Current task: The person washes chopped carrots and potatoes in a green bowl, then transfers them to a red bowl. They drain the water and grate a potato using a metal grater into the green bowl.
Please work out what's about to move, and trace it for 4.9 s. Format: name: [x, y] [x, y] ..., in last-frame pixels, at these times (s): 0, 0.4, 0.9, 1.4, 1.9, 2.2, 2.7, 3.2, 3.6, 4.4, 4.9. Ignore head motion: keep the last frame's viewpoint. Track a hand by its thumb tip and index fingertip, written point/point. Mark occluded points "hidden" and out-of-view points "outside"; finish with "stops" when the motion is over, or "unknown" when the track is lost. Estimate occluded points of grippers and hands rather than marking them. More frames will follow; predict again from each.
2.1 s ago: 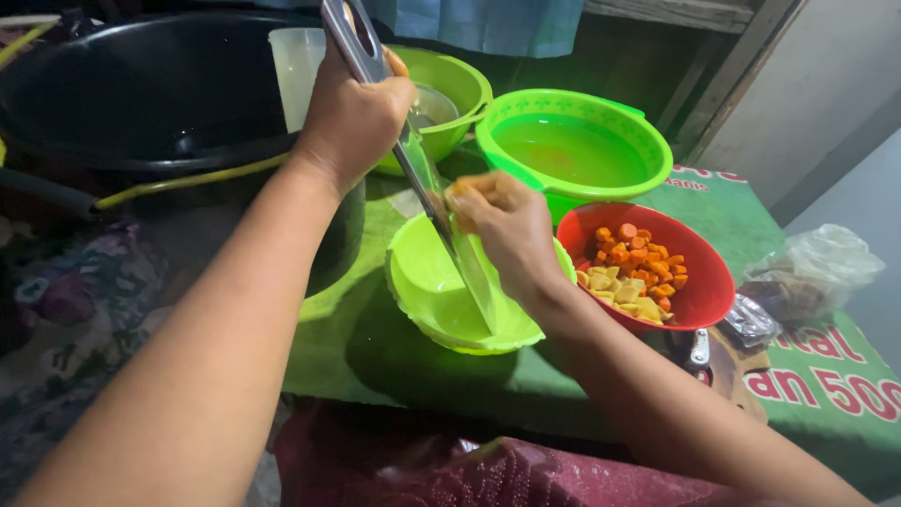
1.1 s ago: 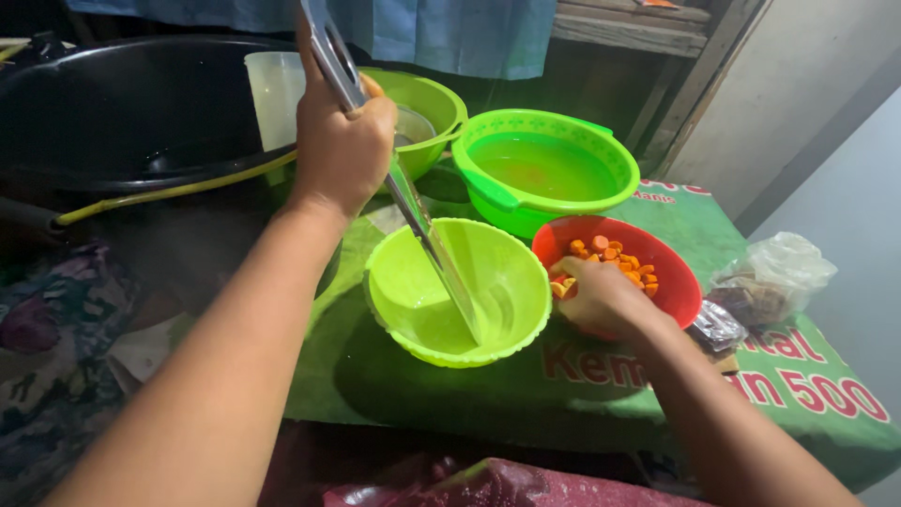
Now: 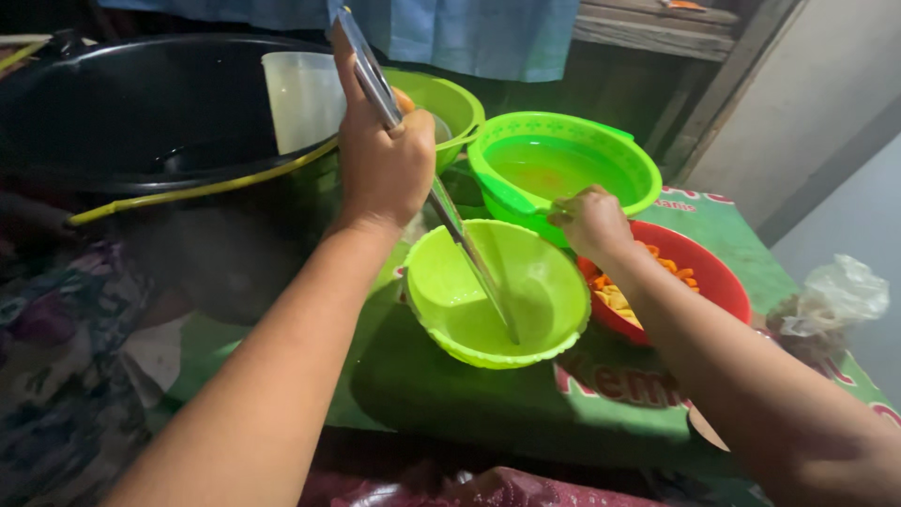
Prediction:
metal grater: [434, 190] [434, 190] [435, 192] [428, 192] [427, 194] [426, 196] [424, 201] [425, 200] [425, 211] [424, 213] [420, 216]
pale yellow potato piece: [559, 211] [556, 198] [542, 185] [528, 175] [548, 233] [616, 302] [602, 313] [587, 324] [595, 284] [488, 259] [499, 285]
lime green scalloped bowl: [497, 293] [497, 293] [497, 293] [497, 293] [497, 293] [497, 293] [497, 293] [505, 296] [518, 307] [527, 300] [527, 300]
left hand: [407, 119]/[334, 19] [404, 109]/[332, 25] [403, 110]/[329, 22] [399, 117]/[317, 20] [395, 112]/[320, 22] [395, 116]/[322, 37] [390, 121]/[311, 34] [402, 143]/[314, 42] [338, 33]/[346, 33] [352, 84]/[364, 72] [343, 104]/[370, 96]
right hand: [552, 218]/[559, 203] [549, 203]/[552, 194] [533, 190]/[536, 187] [521, 183]/[524, 181] [540, 235]/[555, 232] [620, 306]/[612, 286] [622, 294]/[609, 282] [587, 337]/[571, 335] [604, 309]/[586, 293] [480, 254]/[482, 248] [496, 278]/[501, 272]

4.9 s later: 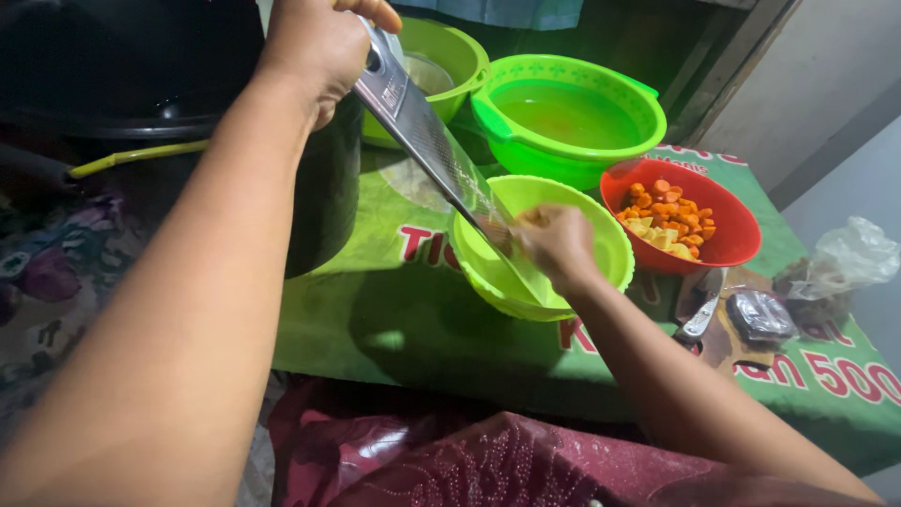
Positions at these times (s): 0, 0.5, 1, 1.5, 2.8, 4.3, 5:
pale yellow potato piece: [515, 232] [515, 231] [522, 244] [510, 222] [465, 158] [500, 197] [458, 153]
right hand: [513, 225]/[518, 220] [511, 227]/[512, 223] [514, 232]/[514, 228] [506, 220]/[505, 217] [477, 164]/[476, 159] [490, 192]/[496, 189] [465, 158]/[463, 151]

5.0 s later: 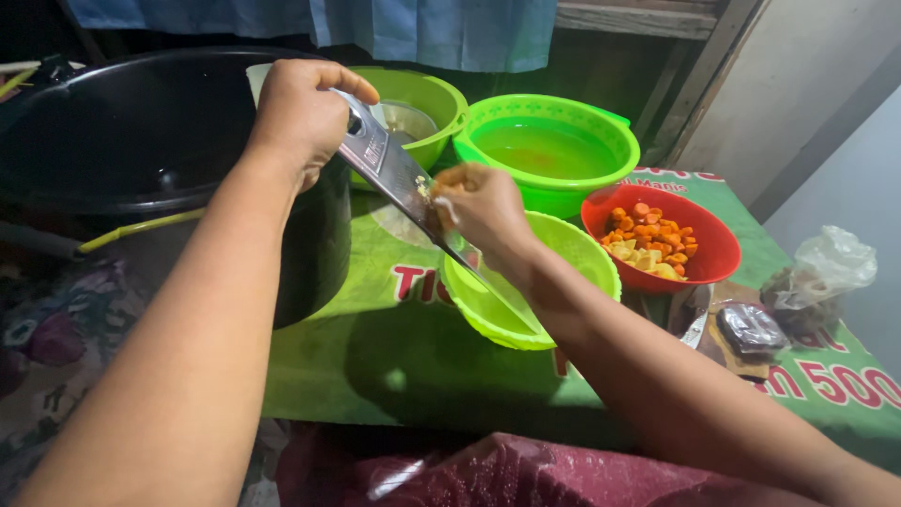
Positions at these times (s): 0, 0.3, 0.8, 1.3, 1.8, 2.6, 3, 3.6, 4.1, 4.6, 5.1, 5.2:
pale yellow potato piece: [436, 196] [505, 270] [458, 215] [422, 182] [447, 205] [412, 176] [480, 243] [491, 253] [492, 257] [461, 212] [441, 189] [478, 225]
right hand: [444, 200]/[442, 193] [499, 260]/[500, 255] [463, 221]/[459, 214] [431, 188]/[428, 181] [452, 210]/[445, 201] [423, 179]/[419, 175] [482, 235]/[474, 229] [491, 252]/[483, 246] [492, 257]/[487, 242] [466, 218]/[459, 212] [449, 200]/[444, 192] [471, 225]/[470, 215]

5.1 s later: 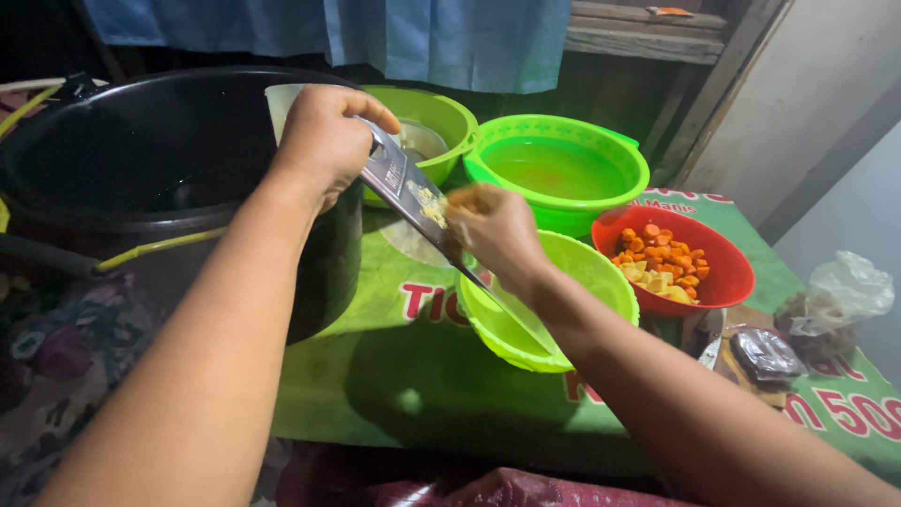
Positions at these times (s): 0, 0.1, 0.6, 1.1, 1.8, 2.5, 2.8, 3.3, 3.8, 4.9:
pale yellow potato piece: [450, 210] [487, 246] [461, 189] [453, 201] [429, 175] [436, 191] [506, 265] [518, 281] [511, 275] [490, 259]
right hand: [458, 220]/[453, 213] [480, 246]/[479, 236] [469, 183]/[459, 171] [462, 193]/[457, 187] [435, 177]/[435, 157] [465, 208]/[442, 193] [506, 266]/[500, 262] [520, 282]/[510, 274] [514, 283]/[506, 274] [497, 267]/[489, 259]

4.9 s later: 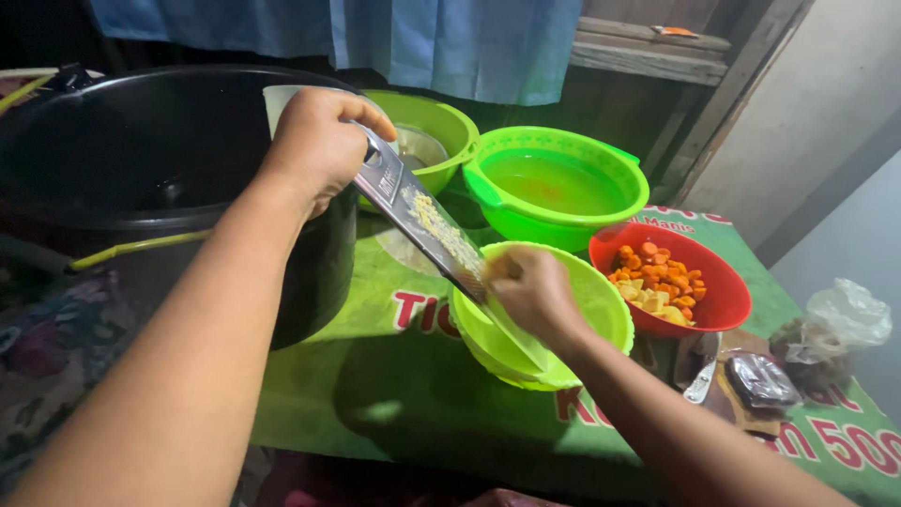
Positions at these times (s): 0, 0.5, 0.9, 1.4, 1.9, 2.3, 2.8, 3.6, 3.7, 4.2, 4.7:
pale yellow potato piece: [489, 273] [464, 240] [510, 300] [513, 298] [440, 201] [501, 267] [514, 290] [436, 207] [463, 234] [435, 204] [450, 225]
left hand: [365, 140]/[393, 133] [366, 138]/[392, 131] [359, 85]/[364, 80] [375, 84]/[384, 81] [376, 117]/[381, 89] [375, 119]/[380, 88] [379, 123]/[381, 91] stops
right hand: [495, 282]/[488, 274] [482, 260]/[465, 249] [514, 308]/[509, 299] [526, 311]/[514, 297] [467, 218]/[447, 196] [508, 268]/[496, 266] [515, 289]/[508, 286] [461, 225]/[443, 211] [483, 261]/[466, 245] [456, 223]/[441, 209] [475, 247]/[457, 234]

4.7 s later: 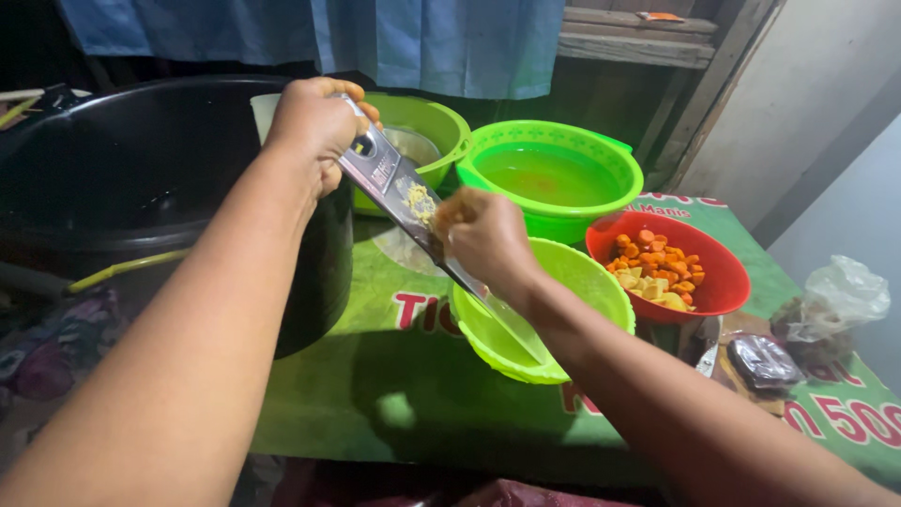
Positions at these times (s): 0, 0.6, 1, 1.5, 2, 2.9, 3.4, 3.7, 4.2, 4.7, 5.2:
pale yellow potato piece: [441, 221] [428, 213] [487, 276] [507, 295] [512, 295] [432, 218] [464, 243] [478, 267] [450, 240] [424, 215] [443, 228]
right hand: [467, 242]/[448, 229] [449, 229]/[432, 215] [491, 280]/[485, 278] [505, 298]/[500, 295] [513, 296]/[502, 292] [461, 235]/[439, 220] [486, 260]/[464, 249] [481, 272]/[478, 277] [473, 261]/[450, 244] [445, 232]/[427, 221] [461, 248]/[444, 238]

